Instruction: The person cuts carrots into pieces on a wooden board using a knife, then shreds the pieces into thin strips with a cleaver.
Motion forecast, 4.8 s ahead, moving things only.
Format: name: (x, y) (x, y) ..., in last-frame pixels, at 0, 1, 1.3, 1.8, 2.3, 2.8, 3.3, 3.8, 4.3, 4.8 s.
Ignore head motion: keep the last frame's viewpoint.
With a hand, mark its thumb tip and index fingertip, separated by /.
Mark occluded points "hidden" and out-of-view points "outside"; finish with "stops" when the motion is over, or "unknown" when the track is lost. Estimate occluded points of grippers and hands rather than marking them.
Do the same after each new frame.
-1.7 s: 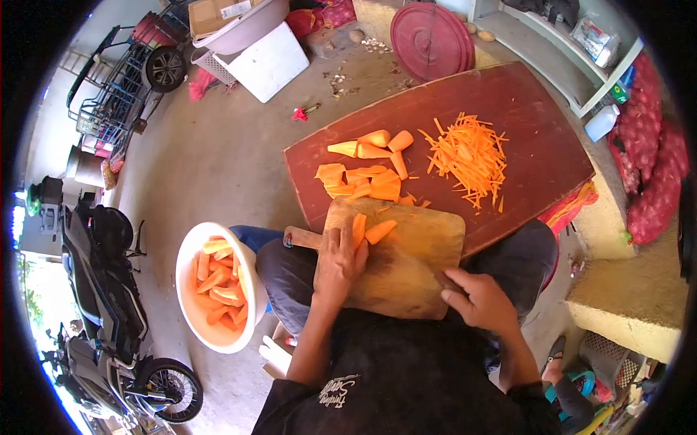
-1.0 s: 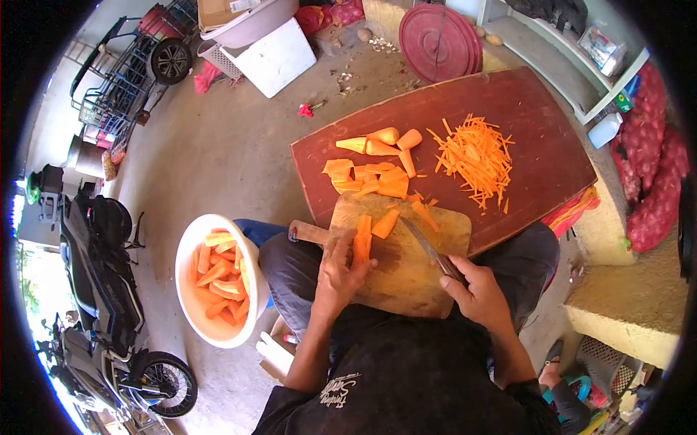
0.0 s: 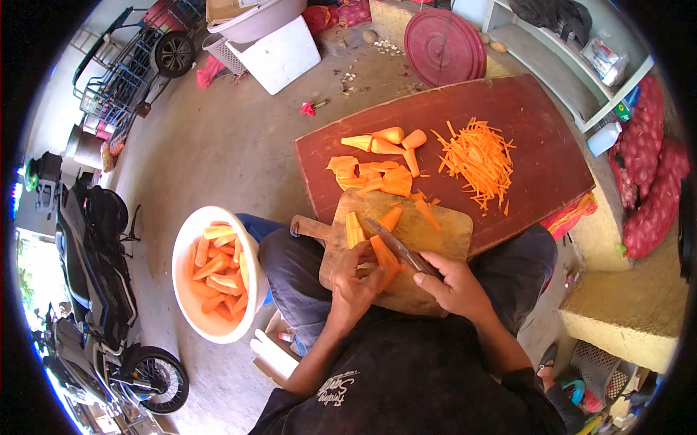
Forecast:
cleaver with wooden handle: (401, 249) (418, 269) (419, 258) (404, 269) (407, 268) (410, 266) (407, 263) (407, 263) (408, 263) (418, 260)
tapered stack of carrot slices: (354, 231) (354, 231) (354, 231) (354, 231) (354, 229) (356, 209) (358, 216) (349, 229) stops
carrot wedge: (390, 219) (390, 219) (387, 210) (395, 202) stops
left hand: (381, 268)/(370, 242) (390, 277)/(382, 252) (389, 277)/(382, 252) (386, 274)/(386, 256) (361, 246)/(352, 227) (364, 235)/(360, 219) (367, 236)/(360, 220) (380, 265)/(376, 251) (381, 267)/(380, 253) (390, 269)/(396, 250)
right hand: (416, 276)/(413, 253) (426, 296)/(425, 276) (431, 282)/(429, 262) (415, 291)/(415, 268) (417, 291)/(417, 270) (423, 292)/(422, 274) (422, 290)/(422, 270) (421, 289)/(421, 270) (422, 290)/(421, 269) (429, 284)/(428, 261)

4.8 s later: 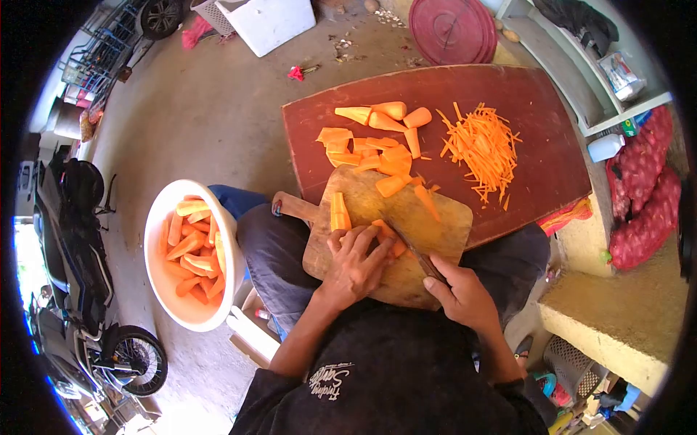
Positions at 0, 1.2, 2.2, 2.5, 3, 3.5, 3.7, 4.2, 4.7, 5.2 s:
cleaver with wooden handle: (416, 253) (406, 240) (406, 241) (406, 241) (409, 241) (407, 241) (407, 240) (408, 240) (406, 241) (399, 242)
right hand: (427, 281)/(426, 256) (422, 276)/(422, 244) (420, 275)/(420, 245) (421, 276)/(421, 245) (422, 275)/(423, 245) (422, 276)/(423, 245) (422, 275)/(424, 245) (422, 275)/(424, 244) (419, 277)/(421, 246) (413, 279)/(414, 249)

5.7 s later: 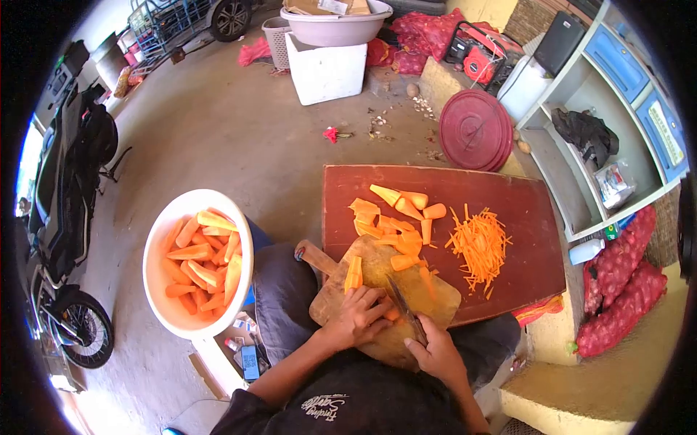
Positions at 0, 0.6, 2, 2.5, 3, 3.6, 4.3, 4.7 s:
right hand: (407, 339)/(414, 314) (409, 341)/(417, 317) (409, 339)/(415, 316) (412, 337)/(419, 315) (416, 340)/(423, 316) (413, 346)/(419, 322) (412, 347)/(416, 327) (414, 350)/(418, 329)

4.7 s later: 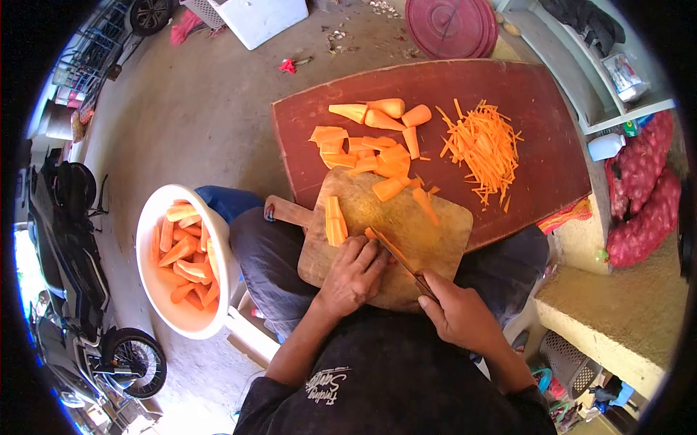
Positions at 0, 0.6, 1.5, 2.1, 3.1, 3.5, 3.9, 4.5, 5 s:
cleaver with wooden handle: (405, 264) (391, 247) (396, 259) (382, 250) (386, 251) (391, 257) (385, 260) (391, 262) (391, 262)
right hand: (421, 302)/(423, 272) (408, 283)/(410, 254) (412, 295)/(413, 266) (396, 284)/(396, 256) (396, 280)/(394, 255) (401, 285)/(401, 257) (395, 290)/(399, 261) (406, 290)/(406, 264) (407, 296)/(408, 273)

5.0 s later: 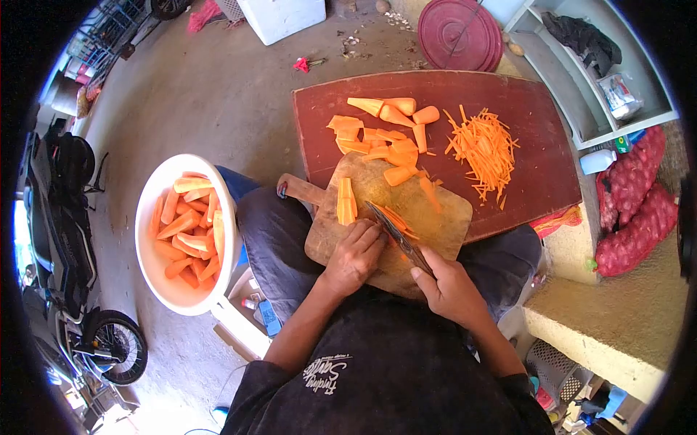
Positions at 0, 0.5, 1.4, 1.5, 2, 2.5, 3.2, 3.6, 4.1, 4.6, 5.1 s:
cleaver with wooden handle: (400, 238) (400, 244) (423, 239) (444, 230) (413, 234) (478, 207) (530, 168) (515, 195) (479, 197) stops
sliced carrot chunk: (395, 224) (394, 222) (392, 225) (395, 225) (388, 227) (456, 186) (501, 150) hidden hidden hidden hidden
left hand: (379, 254)/(384, 236) (379, 255)/(382, 239) (378, 238)/(378, 225) (384, 244)/(384, 224) (379, 246)/(388, 220) (439, 207)/(463, 188) (485, 174)/(499, 159) (428, 221)/(434, 210) (411, 236)/(414, 227) stops
right hand: (414, 271)/(415, 251) (414, 278)/(418, 261) (442, 267)/(437, 269) (464, 249)/(455, 256) (431, 244)/(420, 253) (499, 217)/(476, 222) (532, 180)/(523, 177) (526, 205)/(514, 201) (492, 203)/(477, 204) stops

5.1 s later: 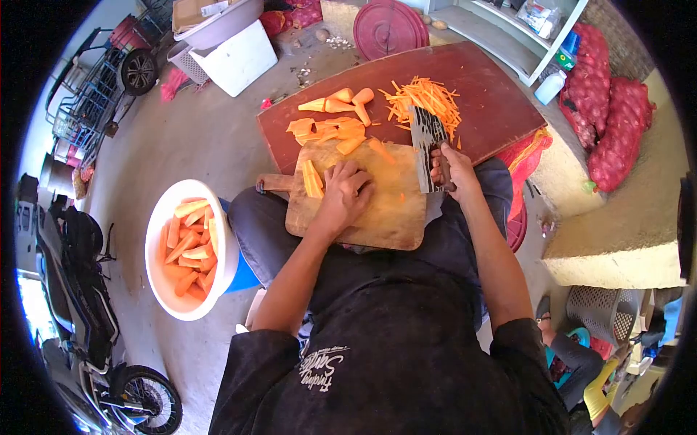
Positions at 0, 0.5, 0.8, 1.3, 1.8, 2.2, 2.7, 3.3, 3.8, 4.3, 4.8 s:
cleaver with wooden handle: (429, 144) (428, 143) (428, 143) (430, 145) (427, 155) (390, 170) (379, 174) (366, 167) (359, 167) (362, 168) (352, 162)
carrot wedge: (350, 145) (350, 145) (350, 145) (349, 144) (361, 162) (362, 167) (356, 171) (356, 173) hidden hidden hidden
left hand: (371, 187)/(369, 179) (371, 189)/(369, 180) (372, 187)/(369, 181) (347, 161)/(344, 151) (364, 171)/(358, 166) (368, 183)/(364, 168) (360, 188)/(362, 173) (353, 188)/(359, 174) (354, 191)/(359, 174) (352, 189)/(355, 174) (351, 193)/(353, 176)
right hand: (443, 143)/(434, 153) (441, 143)/(432, 152) (442, 145)/(432, 152) (446, 149)/(436, 154) (447, 160)/(437, 167) (406, 188)/(404, 175) (392, 196)/(395, 176) (380, 188)/(381, 175) (372, 189)/(374, 172) (374, 185)/(374, 174) (367, 184)/(366, 172)

